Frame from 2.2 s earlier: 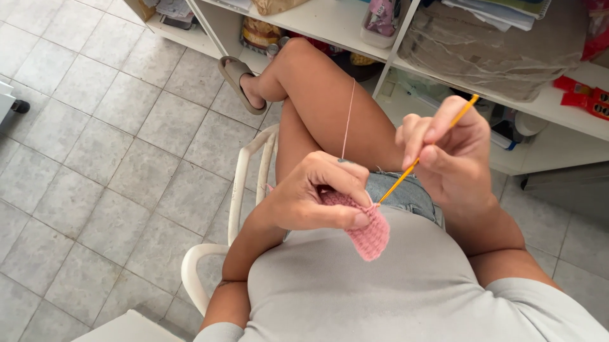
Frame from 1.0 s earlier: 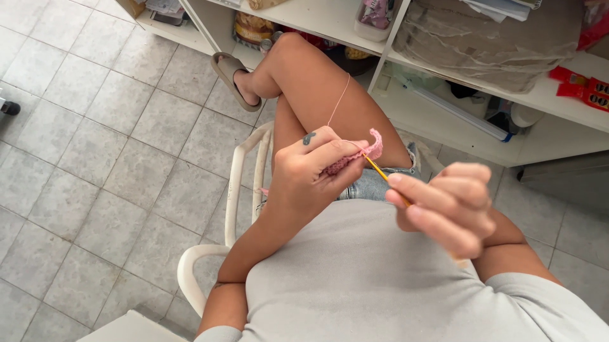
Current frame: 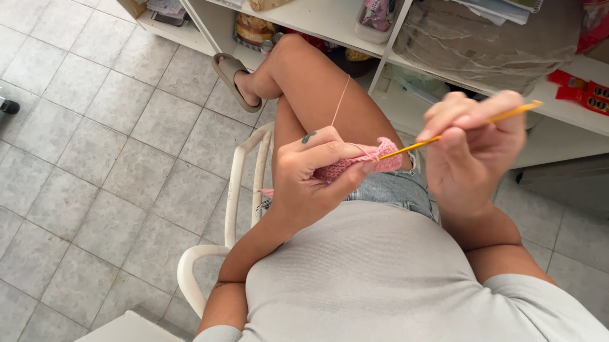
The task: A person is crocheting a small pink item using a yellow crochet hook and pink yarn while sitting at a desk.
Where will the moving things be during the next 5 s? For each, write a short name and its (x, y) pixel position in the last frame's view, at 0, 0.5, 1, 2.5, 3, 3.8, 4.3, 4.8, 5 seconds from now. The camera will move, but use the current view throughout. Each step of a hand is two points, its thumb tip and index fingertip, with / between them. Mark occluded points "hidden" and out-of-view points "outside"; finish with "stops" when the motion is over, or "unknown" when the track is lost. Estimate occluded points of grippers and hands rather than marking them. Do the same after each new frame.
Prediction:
yellow crochet hook: (455, 134) (393, 186) (434, 154) (406, 184) (381, 174) (457, 155) (432, 145) (400, 168) (426, 155)
pink crochet piece with yarn: (362, 161) (365, 145) (367, 188) (348, 163) (344, 153) (363, 170) (358, 152) (360, 147) (364, 170)
left hand: (368, 160)/(370, 150) (364, 139)/(361, 147) (378, 187)/(378, 176) (358, 160)/(365, 156) (358, 153)/(357, 152) (362, 163)/(370, 157) (365, 154)/(361, 148) (362, 148)/(359, 155) (367, 170)/(376, 148)
right hand: (451, 134)/(462, 129) (385, 185)/(399, 193) (434, 159)/(446, 147) (399, 185)/(422, 191) (374, 162)/(369, 173) (447, 152)/(464, 150) (426, 143)/(440, 141) (393, 170)/(397, 177) (424, 158)/(438, 152)

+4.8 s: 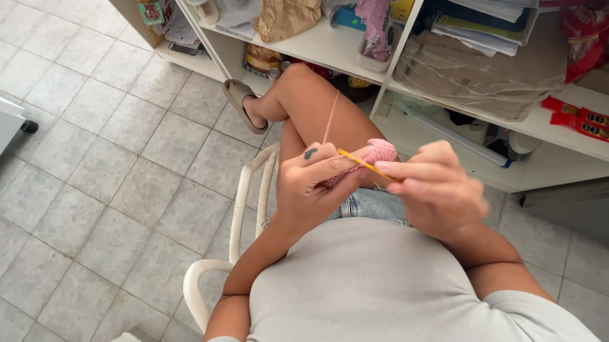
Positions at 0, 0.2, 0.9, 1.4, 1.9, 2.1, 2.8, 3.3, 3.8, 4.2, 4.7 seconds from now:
yellow crochet hook: (398, 181) (421, 169) (411, 162) (393, 156) (406, 157) (418, 149) (446, 160) (419, 200) (448, 174) (419, 206) (409, 176)
pink crochet piece with yarn: (362, 161) (365, 182) (358, 233) (360, 180) (360, 174) (365, 173) (364, 176) (354, 168) (368, 175) (363, 164) (362, 173)
left hand: (363, 163)/(360, 168) (367, 182)/(376, 163) (363, 228)/(363, 231) (367, 181)/(363, 184) (363, 176)/(359, 170) (361, 177)/(361, 171) (359, 168)/(366, 163) (356, 163)/(359, 158) (361, 168)/(366, 162) (358, 164)/(365, 154) (372, 171)/(371, 170)
right hand: (392, 183)/(396, 190) (419, 171)/(432, 166) (414, 156)/(417, 153) (396, 151)/(392, 153) (385, 164)/(386, 152) (394, 155)/(396, 150) (415, 159)/(437, 156) (388, 181)/(409, 191) (413, 165)/(434, 172) (392, 189)/(407, 197) (387, 174)/(400, 181)

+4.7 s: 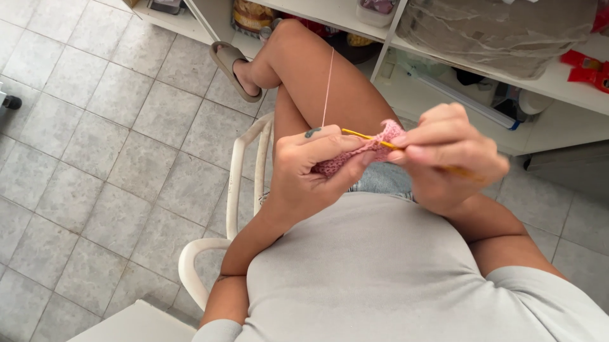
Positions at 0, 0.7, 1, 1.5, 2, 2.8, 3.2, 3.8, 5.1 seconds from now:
yellow crochet hook: (414, 154) (433, 126) (443, 152) (419, 161) (442, 147) (444, 132) (443, 179) (385, 161) (410, 158)
pink crochet piece with yarn: (360, 151) (367, 152) (377, 133) (369, 151) (361, 217) (349, 169) (347, 157) (345, 147) (365, 146)
left hand: (372, 148)/(371, 147) (365, 149)/(372, 143) (371, 141)/(375, 127) (374, 158)/(375, 144) (365, 213)/(361, 214) (370, 167)/(376, 165) (358, 152)/(367, 151) (358, 144)/(360, 139) (370, 149)/(370, 128)
right hand: (389, 151)/(403, 159) (417, 129)/(441, 124) (420, 149)/(447, 150) (402, 167)/(428, 167) (422, 160)/(443, 144) (418, 137)/(450, 129) (405, 167)/(452, 176) (370, 161)/(391, 170) (395, 166)/(419, 166)

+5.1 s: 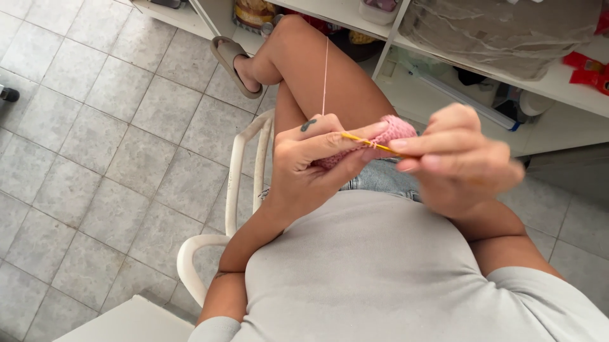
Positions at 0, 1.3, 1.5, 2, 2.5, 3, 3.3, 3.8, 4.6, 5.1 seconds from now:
yellow crochet hook: (414, 157) (384, 114) (356, 109) (193, 46) (179, 34) (357, 71) (342, 61) (340, 60) (369, 79) (370, 78)
pink crochet piece with yarn: (369, 144) (348, 150) (298, 167) (192, 131) (185, 117) (326, 118) (326, 108) (324, 114) (340, 116) (335, 122)
left hand: (374, 147)/(375, 126) (340, 131)/(339, 154) (282, 130)/(282, 178) (138, 101)/(164, 150) (144, 81)/(166, 126) (310, 115)/(320, 126) (308, 111)/(314, 125) (305, 107)/(311, 120) (330, 117)/(330, 130) (330, 114)/(331, 129)
right hand: (399, 165)/(423, 165) (367, 137)/(356, 108) (329, 131)/(313, 116) outside (604, 50)/(607, 24) (314, 125)/(308, 120) (328, 91)/(339, 78) (340, 99)/(337, 89) (363, 89)/(369, 85) (343, 115)/(351, 98)

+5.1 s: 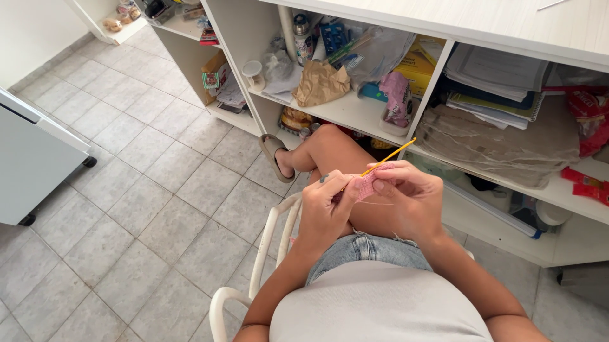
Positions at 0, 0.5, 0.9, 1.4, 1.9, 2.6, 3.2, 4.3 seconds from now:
yellow crochet hook: (388, 158) (384, 153) (383, 155) (383, 154) (402, 173) (404, 166) (399, 160) (424, 202)
pink crochet piece with yarn: (363, 187) (370, 182) (369, 182) (366, 185) (370, 202) (376, 201) (365, 191) (364, 199)
left hand: (360, 179)/(360, 191) (356, 175)/(358, 188) (356, 175)/(357, 189) (355, 175)/(356, 189) (365, 188)/(366, 201) (364, 189)/(364, 197) (360, 195)/(362, 187) (363, 193)/(366, 189)
right hand: (369, 184)/(375, 173) (376, 182)/(386, 169) (374, 182)/(384, 169) (375, 182)/(386, 168) (381, 185)/(366, 157) (373, 183)/(372, 176) (379, 162)/(390, 161) (391, 192)/(413, 197)

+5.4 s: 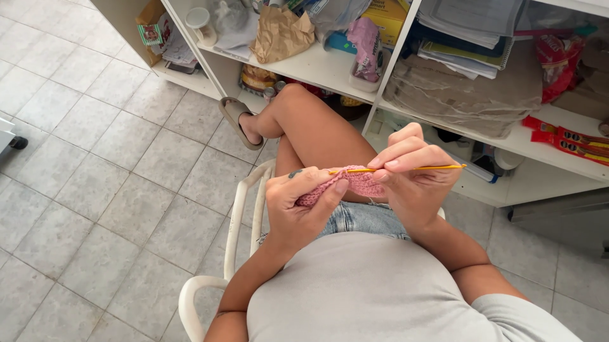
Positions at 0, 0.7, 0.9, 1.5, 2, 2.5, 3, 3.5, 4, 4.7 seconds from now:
yellow crochet hook: (398, 169) (391, 168) (398, 187) (380, 182) (391, 155) (392, 159) (394, 157) (416, 193) (381, 225) (401, 189)
pink crochet piece with yarn: (344, 184) (342, 185) (345, 170) (336, 182) (346, 190) (341, 228) (339, 199) (334, 195) (339, 183) (339, 190)
left hand: (345, 180)/(337, 186) (353, 180)/(349, 185) (343, 168)/(339, 178) (344, 187)/(350, 169) (343, 190)/(336, 195) (342, 223)/(347, 224) (342, 197)/(343, 201) (341, 192)/(345, 188) (339, 181)/(338, 180) (346, 189)/(343, 187)
right hand: (374, 172)/(390, 173) (375, 168)/(402, 166) (374, 182)/(400, 191) (363, 184)/(380, 182) (373, 158)/(392, 159) (378, 167)/(393, 158) (375, 162)/(396, 159) (382, 187)/(420, 190) (362, 215)/(388, 227) (386, 188)/(412, 187)

